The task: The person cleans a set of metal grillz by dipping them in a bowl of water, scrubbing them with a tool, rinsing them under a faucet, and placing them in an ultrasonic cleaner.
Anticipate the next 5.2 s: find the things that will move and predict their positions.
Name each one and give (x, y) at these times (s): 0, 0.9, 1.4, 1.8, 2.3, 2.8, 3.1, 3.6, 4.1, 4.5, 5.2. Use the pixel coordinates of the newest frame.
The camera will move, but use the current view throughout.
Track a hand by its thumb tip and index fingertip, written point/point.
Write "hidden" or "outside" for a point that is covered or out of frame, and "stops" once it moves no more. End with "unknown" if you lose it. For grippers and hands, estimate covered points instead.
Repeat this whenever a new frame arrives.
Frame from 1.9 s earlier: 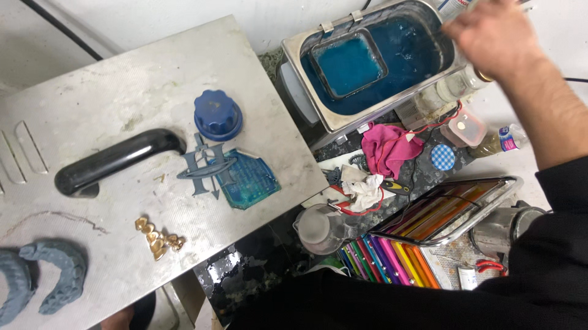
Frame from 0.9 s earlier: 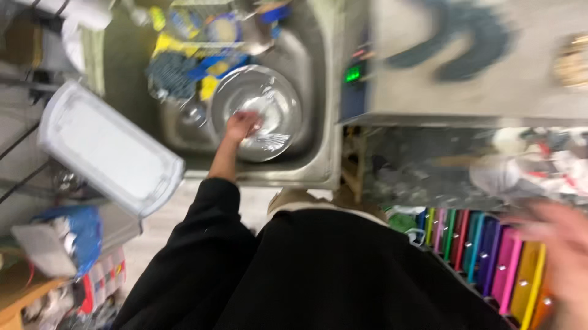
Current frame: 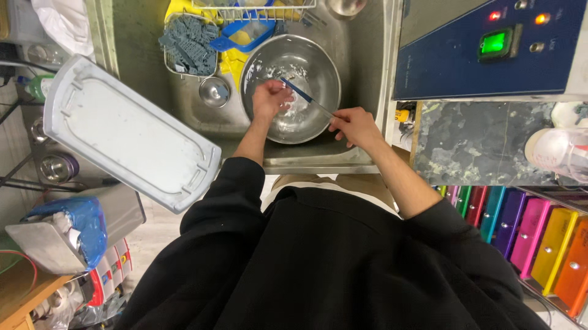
long metal tweezers with blue tips: (322, 108) (356, 111) (352, 118) (351, 122) (346, 126) (354, 125) (354, 125) (350, 125) (353, 128) (352, 128) (356, 123)
set of metal grillz: hidden (287, 79) (295, 77) (302, 82) (287, 84) hidden hidden hidden hidden hidden hidden
left hand: (289, 91)/(283, 87) (287, 85)/(287, 79) (299, 84)/(298, 71) (303, 91)/(300, 74) (281, 92)/(282, 78) (294, 73)/(290, 72) (299, 102)/(293, 103) (295, 101)/(293, 103) (295, 95)/(296, 100) (295, 87)/(299, 90) outside/(307, 0)
right hand: (332, 121)/(331, 117) (369, 131)/(367, 125) (365, 136)/(365, 128) (363, 141)/(362, 132) (358, 144)/(358, 134) (366, 145)/(366, 135) (365, 144)/(366, 135) (364, 142)/(363, 135) (364, 146)/(365, 140) (365, 145)/(365, 138) (367, 143)/(367, 134)

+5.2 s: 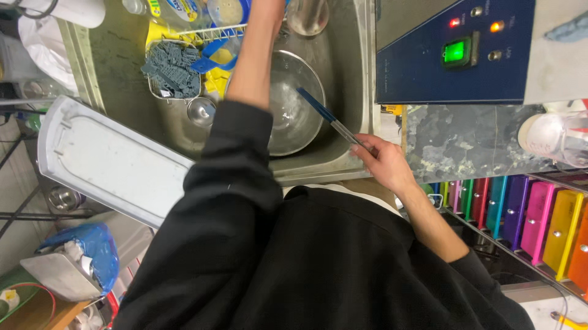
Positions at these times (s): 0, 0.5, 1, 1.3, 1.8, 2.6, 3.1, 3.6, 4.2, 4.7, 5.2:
long metal tweezers with blue tips: (342, 129) (350, 131) (353, 136) (353, 133) (348, 118) (329, 103) (324, 96) (325, 95) (328, 101) (341, 88) (346, 58)
set of metal grillz: hidden hidden (306, 55) (298, 56) (293, 53) (288, 55) (287, 58) (292, 52) (308, 49) (325, 28) outside
left hand: (271, 9)/(279, 12) (290, 9)/(298, 9) (305, 44)/(316, 50) (289, 44)/(309, 49) (299, 66)/(301, 57) (287, 66)/(271, 29) (289, 61)/(264, 20) (275, 36)/(300, 30) (319, 77)/(327, 71) (329, 65)/(339, 59) (328, 27)/(344, 18)
right hand: (354, 148)/(354, 138) (361, 151)/(358, 144) (365, 156)/(363, 147) (364, 152)/(362, 143) (358, 137)/(357, 129) (339, 122)/(335, 118) (337, 117)/(330, 114) (337, 115)/(331, 113) (335, 121)/(336, 117) (345, 112)/(348, 108) (350, 87)/(354, 85)

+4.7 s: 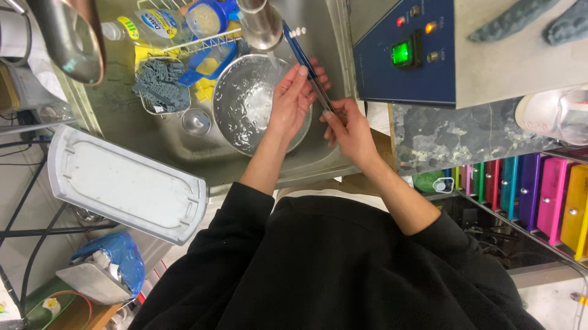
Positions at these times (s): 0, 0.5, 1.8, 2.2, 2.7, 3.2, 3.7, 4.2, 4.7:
long metal tweezers with blue tips: (320, 91) (315, 64) (324, 62) (325, 66) (328, 67) (326, 66) (321, 62) (317, 63) (315, 65)
set of metal grillz: (296, 33) outside outside outside outside outside outside outside outside
left hand: (304, 70)/(314, 62) (293, 36)/(309, 23) (311, 29)/(324, 15) (319, 26)/(325, 17) (326, 23)/(325, 24) (324, 25)/(324, 25) (317, 30)/(322, 23) (307, 33)/(320, 21) (294, 37)/(310, 24)
right hand: (327, 114)/(330, 110) (323, 93)/(327, 90) (332, 90)/(329, 86) (332, 90)/(327, 95) (334, 87)/(327, 92) (334, 88)/(327, 95) (330, 93)/(330, 91) (326, 92)/(327, 91) (321, 90)/(324, 88)

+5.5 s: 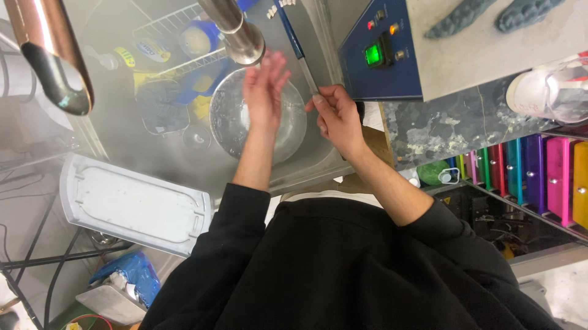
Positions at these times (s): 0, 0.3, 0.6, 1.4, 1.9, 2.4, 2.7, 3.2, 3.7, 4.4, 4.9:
long metal tweezers with blue tips: (308, 74) (307, 76) (302, 78) (305, 77) (297, 65) (301, 68) (302, 68) (311, 65) (310, 62) (308, 64) (315, 65)
set of metal grillz: (279, 6) (278, 8) (275, 16) (275, 17) (266, 1) (270, 4) (269, 3) outside outside outside outside
left hand: (269, 62)/(268, 53) (265, 46)/(260, 32) (267, 38)/(265, 29) (263, 35)/(259, 26) (280, 56)/(295, 51) (302, 51)/(313, 45) (304, 49)/(316, 45) (315, 41)/(324, 37) (314, 34)/(322, 32) (311, 40)/(323, 35) (320, 34)/(326, 27)
right hand: (318, 98)/(317, 96) (316, 99)/(312, 99) (311, 103)/(306, 102) (315, 99)/(302, 96) (306, 90)/(300, 91) (307, 89)/(302, 88) (311, 89)/(307, 91) (320, 84)/(315, 91) (320, 81)/(316, 90) (318, 86)/(311, 89) (323, 80)/(321, 88)

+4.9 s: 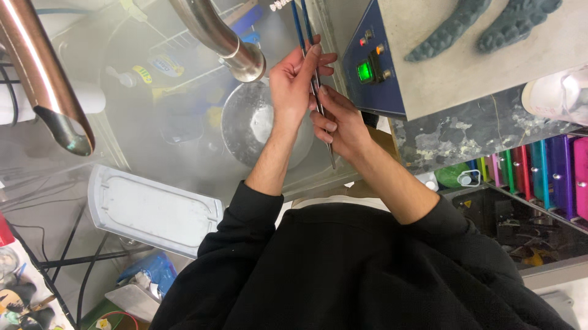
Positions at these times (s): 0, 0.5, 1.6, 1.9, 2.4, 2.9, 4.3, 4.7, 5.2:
long metal tweezers with blue tips: (312, 77) (308, 93) (352, 166) (346, 161) (301, 135) hidden outside outside outside
set of metal grillz: (280, 4) (279, 40) (319, 126) (313, 121) hidden hidden outside outside outside
left hand: (315, 49)/(322, 40) (304, 79)/(316, 72) (278, 47)/(275, 36) (267, 66)/(271, 48) (284, 139)/(253, 130) (308, 126)/(277, 121) (304, 219)/(301, 209) (310, 228)/(303, 225) (358, 248)/(347, 245)
right hand: (321, 91)/(319, 99) (314, 113)/(312, 114) (365, 185)/(357, 182) (360, 177)/(352, 178) (321, 150)/(312, 149) (297, 104)/(292, 109) outside outside outside

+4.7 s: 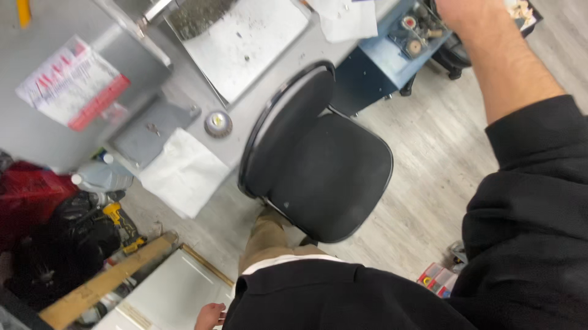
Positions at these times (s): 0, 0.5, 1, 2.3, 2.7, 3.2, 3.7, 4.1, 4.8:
long metal tweezers with blue tips: (429, 73) outside outside (375, 91) (305, 244) outside outside outside outside
set of metal grillz: (388, 63) outside (345, 4) (345, 4) hidden hidden hidden hidden hidden
left hand: (226, 303)/(229, 309) (214, 257)/(218, 266) (215, 251)/(219, 258) (221, 242)/(227, 253) (256, 254)/(248, 243) outside outside outside outside
right hand: (431, 21)/(436, 13) outside outside (386, 119)/(368, 127) (331, 242)/(323, 247) outside outside outside outside

